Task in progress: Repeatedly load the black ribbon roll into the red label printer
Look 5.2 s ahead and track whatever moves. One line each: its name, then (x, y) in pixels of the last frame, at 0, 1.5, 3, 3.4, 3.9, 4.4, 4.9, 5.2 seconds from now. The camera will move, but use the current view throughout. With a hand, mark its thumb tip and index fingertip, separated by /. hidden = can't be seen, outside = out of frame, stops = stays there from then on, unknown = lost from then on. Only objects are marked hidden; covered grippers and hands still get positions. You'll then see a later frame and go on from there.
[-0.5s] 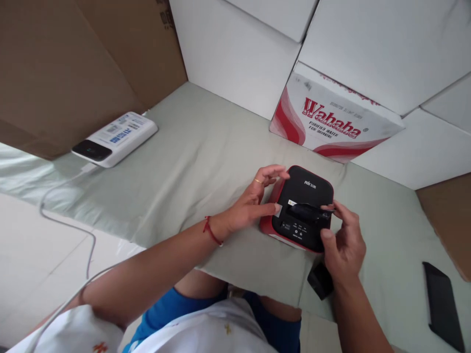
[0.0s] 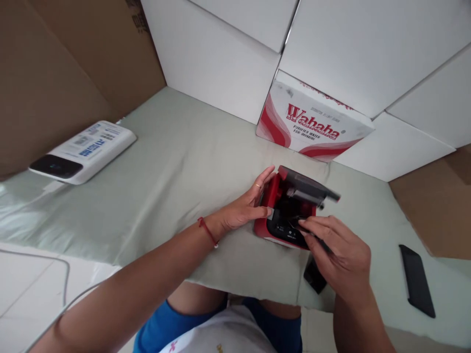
black ribbon roll: (292, 221) (335, 244) (297, 216) (301, 218) (290, 213) (298, 212) (298, 224) (298, 224)
left hand: (275, 216)/(274, 165) (274, 210)/(282, 172) (275, 209)/(283, 173) (277, 208)/(283, 167) (271, 207)/(276, 167) (295, 138)/(303, 158) (275, 207)/(296, 207) (280, 210)/(292, 205)
right hand: (307, 228)/(298, 223) (336, 233)/(334, 225) (288, 201)/(282, 200) (291, 204)/(283, 195) (290, 255)/(287, 237) (299, 260)/(290, 244) (333, 232)/(325, 211) (312, 241)/(310, 215)

